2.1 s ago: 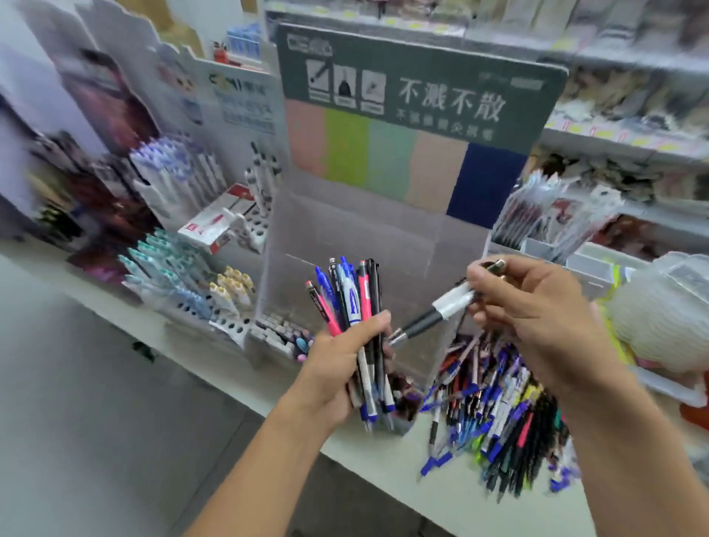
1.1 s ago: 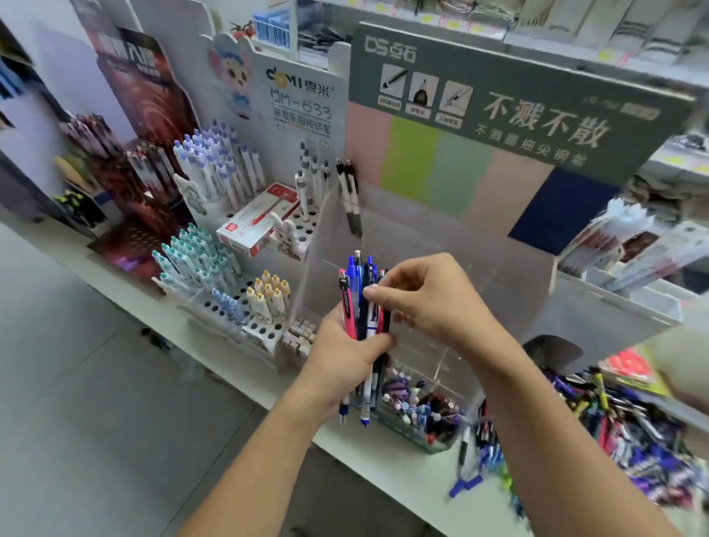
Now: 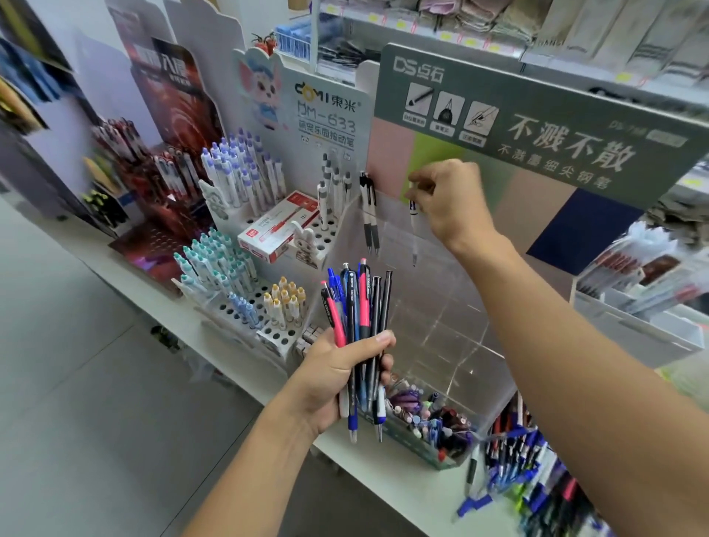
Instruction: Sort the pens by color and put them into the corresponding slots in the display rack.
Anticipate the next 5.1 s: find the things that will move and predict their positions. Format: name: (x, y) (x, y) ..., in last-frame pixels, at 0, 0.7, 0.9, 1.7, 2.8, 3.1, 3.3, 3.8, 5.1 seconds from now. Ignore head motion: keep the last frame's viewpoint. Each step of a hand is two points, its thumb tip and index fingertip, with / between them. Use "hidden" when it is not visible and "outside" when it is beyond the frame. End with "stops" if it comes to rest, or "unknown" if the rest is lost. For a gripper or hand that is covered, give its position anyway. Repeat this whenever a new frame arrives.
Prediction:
bunch of assorted pens: (357, 332) (389, 339) (379, 338) (361, 341) (366, 359) (391, 371) (394, 373) (423, 381) (376, 378)
white pen with blue clip: (413, 225) (397, 228) stops
pair of black pens: (381, 321) (433, 339) (532, 239) (448, 252) stops
white pen with blue clip: hidden (404, 358) (391, 360) (383, 362) (407, 231) stops
clear pen with blue grip: hidden (395, 318) (385, 320) (382, 312) (389, 336) (414, 344) (467, 319) (465, 383) (487, 264)
light blue pen: (352, 321) (377, 337) (384, 342) (360, 336) (383, 356) (390, 362) hidden hidden (398, 355)
red pen: hidden hidden hidden hidden hidden hidden hidden (423, 348) (389, 340)
left hand: (398, 341)/(396, 337) (426, 345)/(431, 344) (414, 347)/(410, 338) (398, 356)/(400, 342) (385, 381)/(387, 349) (417, 394)/(417, 368) (432, 384)/(424, 362) (434, 407)/(433, 369) (426, 391)/(415, 377)
right hand: (410, 191)/(412, 179) (445, 305)/(441, 313) (554, 214)/(551, 218) (389, 291)/(397, 309) (396, 199)/(409, 203) (419, 312)/(413, 317) (491, 282)/(483, 283) (452, 348)/(458, 354) (481, 223)/(499, 220)

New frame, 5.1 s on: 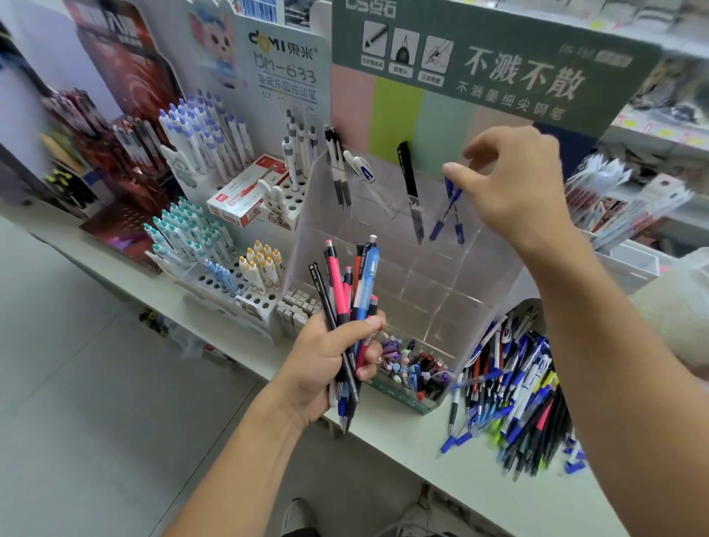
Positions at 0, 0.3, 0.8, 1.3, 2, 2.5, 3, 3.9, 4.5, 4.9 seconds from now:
bunch of assorted pens: (346, 319) (359, 319) (322, 310) (276, 348) (311, 333) (315, 301) (298, 322) (381, 354) (298, 367) (296, 368)
clear pen with blue grip: (448, 213) (463, 215) stops
light blue pen: (363, 293) (381, 292) (449, 238) (316, 271) hidden hidden hidden (299, 277) stops
black-and-white pen: hidden hidden (329, 283) (291, 318) (353, 310) (345, 113) (331, 172) stops
red pen: (357, 282) (372, 281) (320, 279) (283, 319) (322, 299) (325, 270) (322, 280) (467, 319) (339, 295) (332, 277)
pink-and-black pens: hidden hidden hidden hidden hidden hidden (292, 300) (397, 328) (294, 346) (299, 358)
white pen with blue clip: hidden hidden hidden hidden hidden (315, 352) (291, 373) (363, 384) (291, 403) (286, 411)
black pen: (331, 324) (346, 319) (313, 313) (262, 349) (301, 336) (302, 299) (283, 318) (376, 342) (288, 362) (285, 357)
left hand: (393, 326)/(384, 316) (395, 321)/(395, 322) (350, 297)/(349, 303) (301, 332)/(305, 337) (339, 313)/(353, 324) (342, 282)/(350, 290) (327, 305)/(338, 304) (415, 359)/(413, 351) (326, 353)/(337, 339) (327, 357)/(333, 345)
right hand: (442, 164)/(461, 161) (390, 261)/(393, 267) (500, 201)/(510, 180) (323, 257)/(315, 257) (370, 262)/(359, 275) (373, 79)/(362, 92) (326, 161)/(335, 157) (502, 291)/(497, 292) (328, 278)/(342, 285) (330, 280)/(341, 279)

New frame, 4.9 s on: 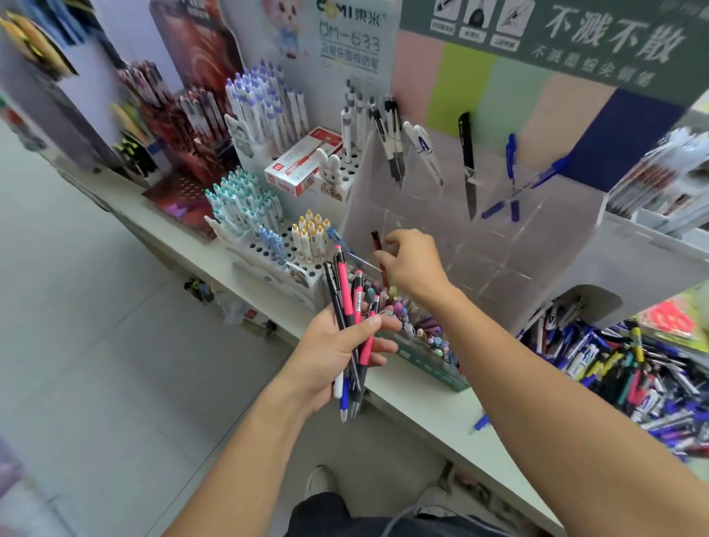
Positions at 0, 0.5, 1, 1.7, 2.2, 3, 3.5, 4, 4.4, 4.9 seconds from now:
bunch of assorted pens: (349, 327) (405, 343) (410, 345) (329, 327) (307, 310) (374, 317) (372, 277) (362, 269) (346, 272) (354, 250)
pink-and-black pens: (356, 316) (427, 357) (455, 323) (426, 161) (370, 193) (379, 201) stops
white pen with blue clip: (339, 365) (390, 363) (391, 364) (326, 321) (304, 313) (380, 309) (416, 282) (418, 238) (411, 94) (392, 134)
clear pen with blue grip: (347, 376) (400, 370) (405, 376) (337, 344) (320, 318) (387, 327) (382, 286) (366, 281) (350, 277) (357, 252)
black pen: (339, 316) (405, 326) (414, 322) (318, 300) (298, 302) (369, 304) (366, 265) (355, 263) (336, 266) (348, 248)
left hand: (380, 319)/(384, 309) (443, 330)/(447, 330) (451, 338)/(448, 342) (358, 316)/(363, 315) (336, 293)/(338, 281) (409, 320)/(407, 303) (424, 257)/(401, 273) (412, 268)/(402, 271) (348, 251)/(359, 247) (358, 241)/(374, 222)
right hand: (378, 252)/(387, 251) (440, 310)/(439, 304) (453, 293)/(447, 294) (428, 141)/(432, 154) (372, 189)/(375, 194) (404, 256)/(403, 267) (444, 326)/(442, 322) (440, 206)/(434, 218) (432, 65)/(422, 86) (391, 87)/(396, 110)

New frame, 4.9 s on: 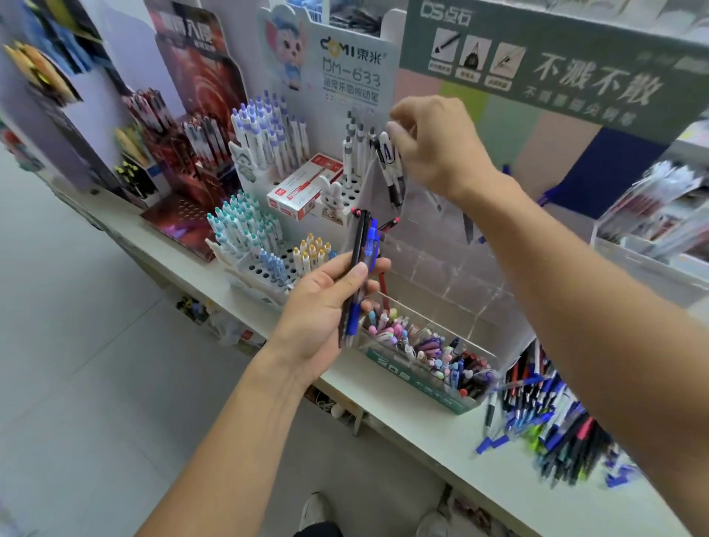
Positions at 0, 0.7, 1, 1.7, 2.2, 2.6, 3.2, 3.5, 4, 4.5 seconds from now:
bunch of assorted pens: (359, 277) (378, 248) (349, 249) (429, 246) hidden hidden hidden hidden hidden hidden
white pen with blue clip: (392, 164) (392, 164) (386, 139) (454, 178) (454, 178) (454, 178) (439, 153) (417, 154) hidden hidden
clear pen with blue grip: (362, 279) (386, 246) (354, 251) (439, 251) (556, 186) hidden hidden hidden hidden hidden
black pen: (353, 275) (370, 238) (341, 240) (418, 231) (466, 260) (469, 222) (482, 180) (473, 191) hidden hidden
bunch of blue and white pens: hidden hidden hidden hidden hidden hidden hidden hidden (558, 388) (517, 410)
left hand: (363, 268)/(378, 250) (389, 240)/(393, 237) (352, 241)/(364, 227) (436, 244)/(443, 241) (461, 270)/(493, 272) (457, 253)/(471, 239) (447, 191)/(448, 149) (436, 189)/(428, 145) (579, 405)/(571, 392) (524, 433)/(487, 366)
right hand: (393, 122)/(397, 143) (408, 150)/(415, 143) (383, 129)/(396, 137) (502, 167)/(502, 193) (581, 154)/(568, 153) (495, 170)/(506, 183) (469, 165)/(500, 171) (460, 173)/(480, 175) (632, 361)/(637, 392) (579, 432)/(587, 450)

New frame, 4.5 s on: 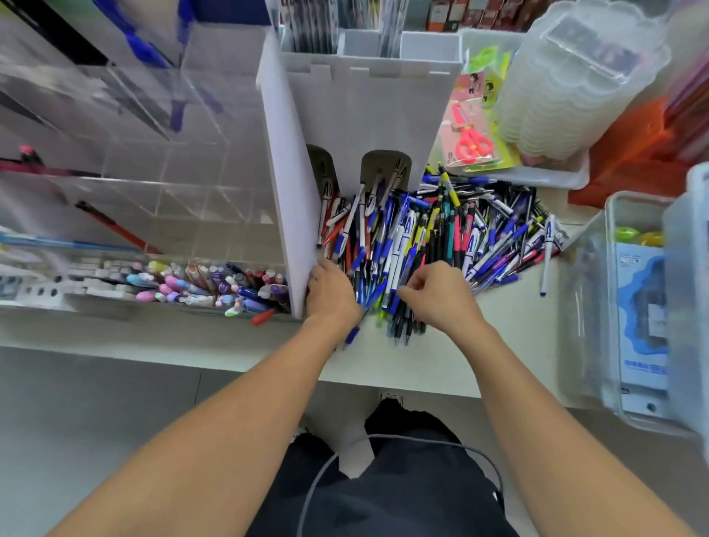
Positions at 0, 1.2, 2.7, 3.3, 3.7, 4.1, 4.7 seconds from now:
bunch of blue and white pens: (360, 290) (350, 299) (336, 315) (317, 354) (326, 345) (362, 311) (358, 275)
bunch of light blue pens: hidden hidden (351, 291) (342, 336) (351, 334) (382, 298) (369, 265)
left hand: (369, 310)/(319, 261) (375, 299)/(349, 288) (359, 304)/(356, 305) (337, 362)/(337, 359) (349, 366)/(346, 364) (389, 321)/(384, 319) (389, 265)/(387, 265)
right hand: (405, 290)/(413, 304) (411, 320)/(409, 334) (385, 321)/(383, 331) (349, 284)/(345, 301) (352, 271)/(350, 271) (384, 240)/(379, 251) (426, 223)/(402, 234)

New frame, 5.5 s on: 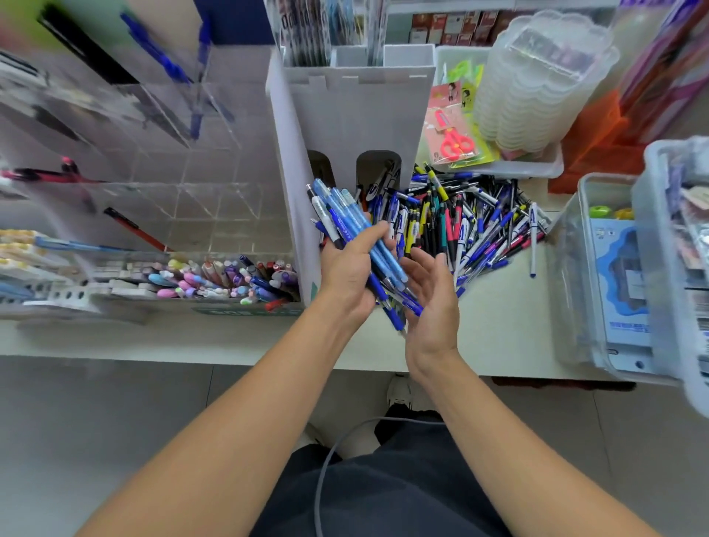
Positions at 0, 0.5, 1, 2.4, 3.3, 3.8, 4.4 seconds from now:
bunch of blue and white pens: (360, 246) (275, 300) (170, 333) (44, 382) (127, 355) (121, 338) (55, 326)
bunch of light blue pens: (368, 235) (287, 283) (194, 308) (84, 234) (28, 247) stops
white pen with blue clip: hidden hidden (172, 292) (31, 339) (157, 254) (201, 280) (191, 336)
left hand: (388, 226)/(380, 221) (323, 301)/(315, 281) (184, 284)/(211, 295) (38, 335)/(61, 314) (164, 318)/(161, 313) (106, 275)/(103, 289) (39, 289)/(47, 298)
right hand: (440, 256)/(405, 253) (282, 235)/(298, 243) (198, 261)/(199, 263) (83, 230)/(85, 217) (150, 204)/(145, 225) (130, 245)/(161, 276) (130, 319)/(136, 333)

